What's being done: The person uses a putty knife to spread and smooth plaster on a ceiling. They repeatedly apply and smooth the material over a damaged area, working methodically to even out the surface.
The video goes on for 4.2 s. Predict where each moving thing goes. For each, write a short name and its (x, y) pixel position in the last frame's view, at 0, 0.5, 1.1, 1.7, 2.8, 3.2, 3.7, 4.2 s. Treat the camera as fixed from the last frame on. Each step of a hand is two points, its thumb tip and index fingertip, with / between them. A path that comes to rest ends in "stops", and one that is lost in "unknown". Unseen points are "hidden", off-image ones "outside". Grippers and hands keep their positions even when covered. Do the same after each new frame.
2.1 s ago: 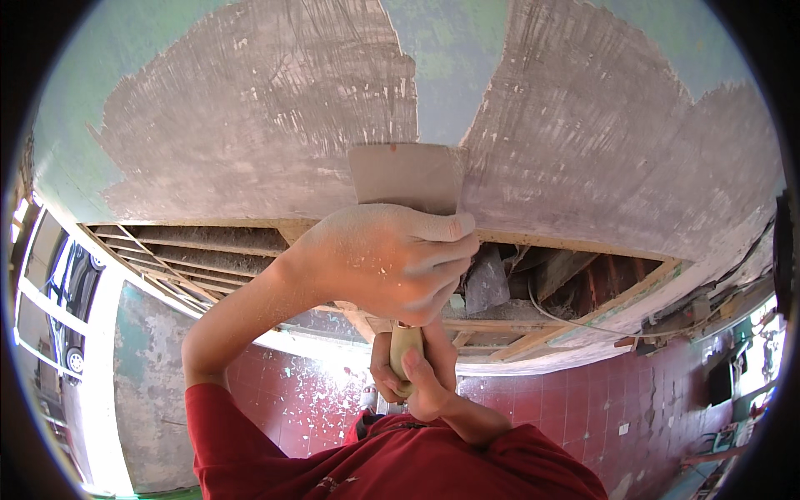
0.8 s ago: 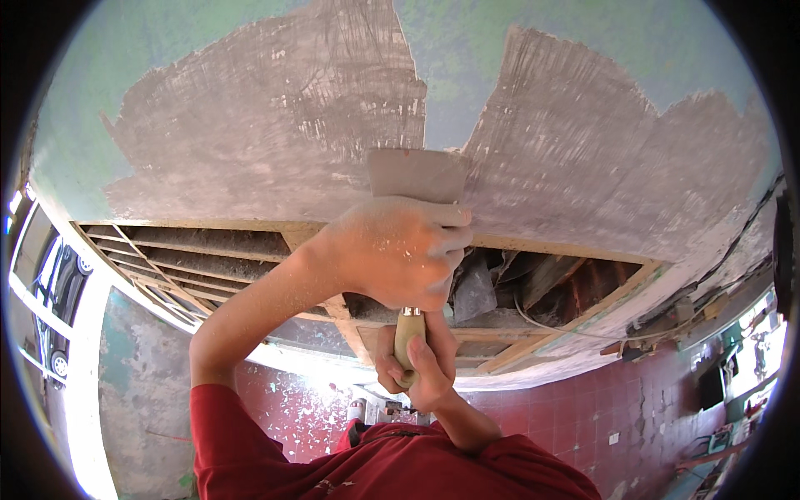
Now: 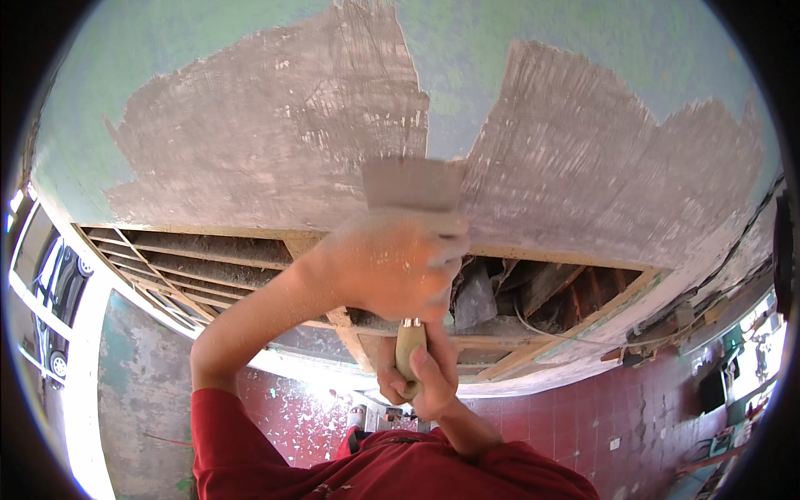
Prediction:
wide putty knife with beige handle: (411, 321) (411, 321) (417, 314) (421, 311) (434, 296) (439, 298) (448, 249) (446, 258)
left hand: (401, 296)/(403, 280) (407, 294)/(408, 278) (404, 291)/(410, 272) (413, 282)/(419, 263) (424, 270)/(432, 243) (437, 265)/(436, 242) (442, 232)/(446, 207) (418, 247)/(433, 221)
right hand: (422, 348)/(392, 291) (424, 345)/(386, 290) (431, 342)/(397, 280) (434, 339)/(402, 273) (451, 326)/(412, 256) (460, 322)/(427, 242) (475, 285)/(438, 205) (469, 301)/(443, 220)

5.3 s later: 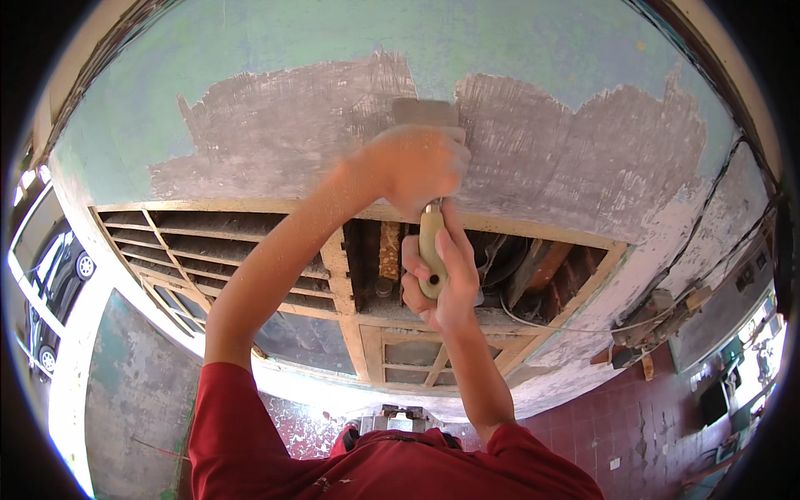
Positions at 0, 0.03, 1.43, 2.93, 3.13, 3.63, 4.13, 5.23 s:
wide putty knife with beige handle: (432, 209) (432, 213) (435, 187) (404, 271) (402, 271) (398, 271) (394, 272) (393, 266)
left hand: (418, 200)/(423, 180) (417, 204)/(422, 184) (422, 180)/(429, 165) (408, 252)/(404, 248) (409, 250)/(410, 244) (409, 246)/(432, 223) (410, 225)/(424, 201) (412, 216)/(424, 198)
right hand: (445, 219)/(431, 181) (445, 220)/(431, 181) (454, 194)/(435, 159) (414, 273)/(394, 248) (412, 271)/(391, 249) (407, 277)/(388, 252) (397, 281)/(386, 255) (397, 281)/(394, 247)

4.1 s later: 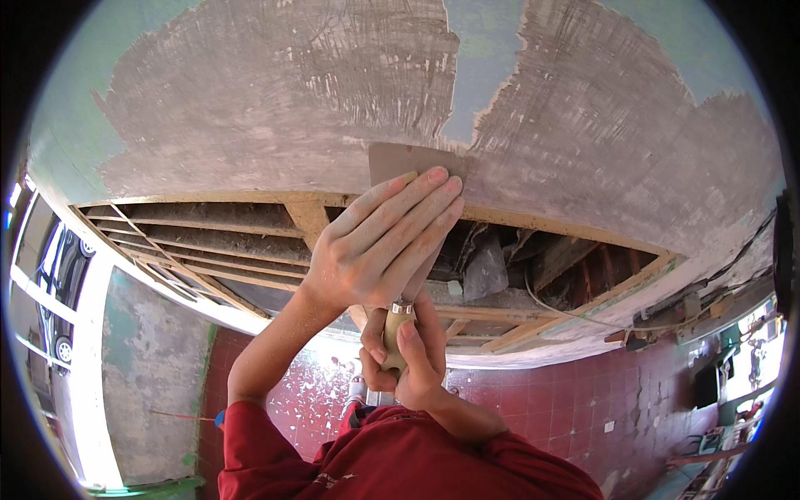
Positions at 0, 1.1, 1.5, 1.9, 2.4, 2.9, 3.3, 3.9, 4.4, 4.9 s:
wide putty knife with beige handle: (401, 306) (400, 303) (401, 299) (402, 301) (405, 301) (409, 294) (412, 294) (420, 291) (423, 284) (428, 288)
left hand: (426, 233)/(448, 199) (429, 225)/(450, 198) (430, 216)/(452, 192) (429, 222)/(448, 196) (430, 222)/(449, 191) (440, 205)/(460, 172) (436, 203)/(462, 169) (445, 193)/(472, 157) stops
right hand: (406, 320)/(391, 270) (406, 324)/(401, 255) (405, 324)/(406, 250) (408, 322)/(408, 250) (412, 323)/(412, 248) (415, 312)/(418, 234) (414, 320)/(419, 240) (422, 320)/(431, 232) (429, 310)/(438, 229) (440, 308)/(440, 226)

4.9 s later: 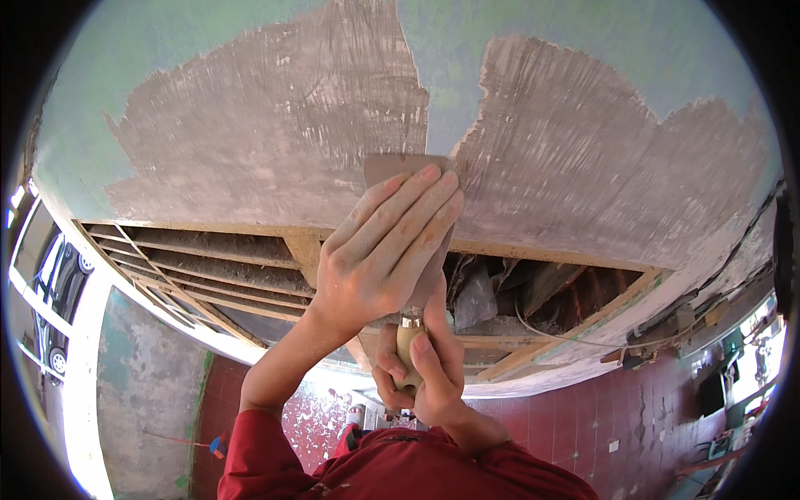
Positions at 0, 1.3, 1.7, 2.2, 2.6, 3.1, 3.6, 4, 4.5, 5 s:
wide putty knife with beige handle: (412, 312) (417, 290) (417, 289) (431, 303) (431, 288) (426, 281) (418, 291) (423, 270) (426, 254) (424, 279)
left hand: (425, 228)/(448, 192) (430, 209)/(455, 171) (427, 205)/(456, 163) (438, 209)/(466, 169) (439, 200)/(467, 158) (430, 193)/(458, 150) (430, 201)/(457, 162) (433, 184)/(465, 142) (431, 169)/(464, 124) (429, 177)/(462, 136)
right hand: (423, 329)/(425, 257) (427, 312)/(433, 238) (426, 311)/(430, 235) (444, 313)/(444, 235) (442, 308)/(445, 226) (442, 308)/(438, 225) (432, 309)/(436, 228) (439, 294)/(439, 212) (443, 289)/(440, 204) (438, 298)/(434, 212)

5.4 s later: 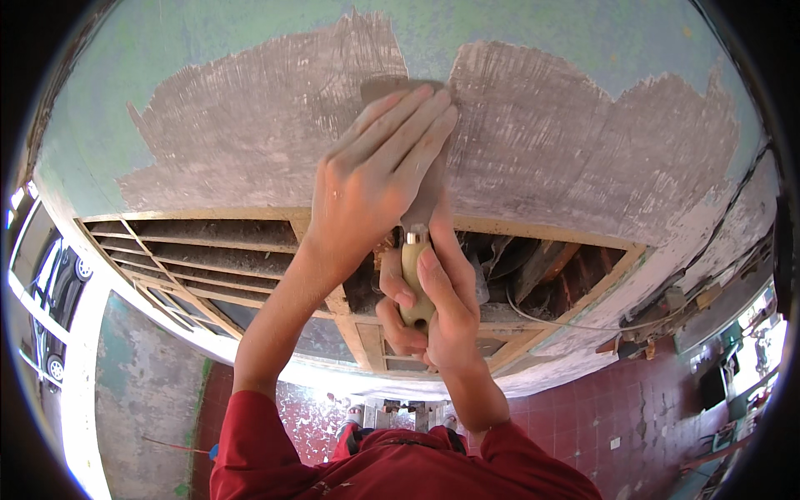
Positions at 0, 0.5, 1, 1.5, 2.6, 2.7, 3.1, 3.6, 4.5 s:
wide putty knife with beige handle: (416, 229) (412, 203) (413, 214) (422, 181) (433, 174) (434, 192) (426, 172) (427, 191) (450, 202)
left hand: (419, 144)/(446, 108) (418, 125)/(445, 93) (416, 130)/(446, 94) (421, 113)/(452, 77) (434, 101)/(468, 69) (434, 107)/(469, 77) (424, 96)/(458, 65) (424, 103)/(458, 71) (454, 112)/(488, 82)
right hand: (432, 239)/(425, 171) (429, 228)/(423, 157) (433, 226)/(427, 158) (442, 208)/(431, 145) (458, 199)/(446, 131) (459, 207)/(445, 138) (453, 199)/(435, 129) (450, 206)/(433, 136) (477, 216)/(461, 147)

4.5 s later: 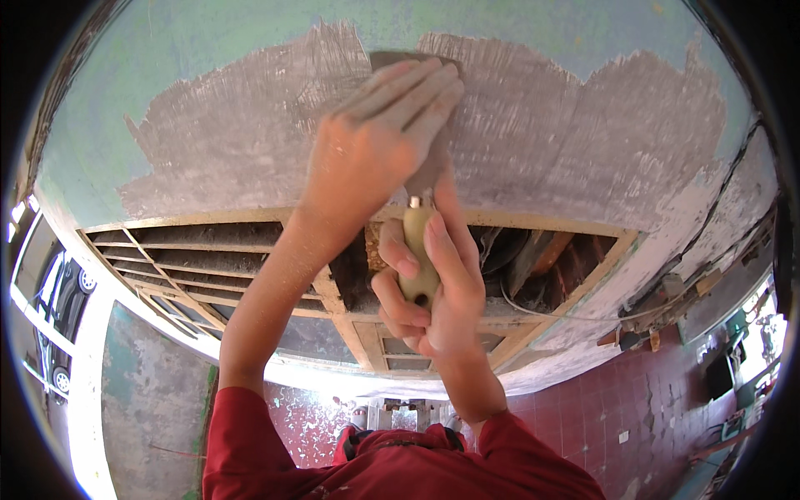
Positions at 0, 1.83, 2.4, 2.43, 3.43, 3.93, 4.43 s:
wide putty knife with beige handle: (420, 192) (365, 334) (379, 299) (378, 296) (361, 285) (360, 293) (362, 295)
left hand: (422, 107)/(452, 75) (357, 285)/(363, 261) (377, 231)/(387, 206) (380, 226)/(391, 201) (374, 208)/(385, 190) (370, 211)/(380, 198) (369, 211)/(378, 198)
right hand: (442, 203)/(429, 140) (365, 381)/(364, 319) (382, 350)/(383, 297) (382, 347)/(383, 294) (350, 347)/(336, 319) (351, 355)/(336, 328) (354, 356)/(339, 328)

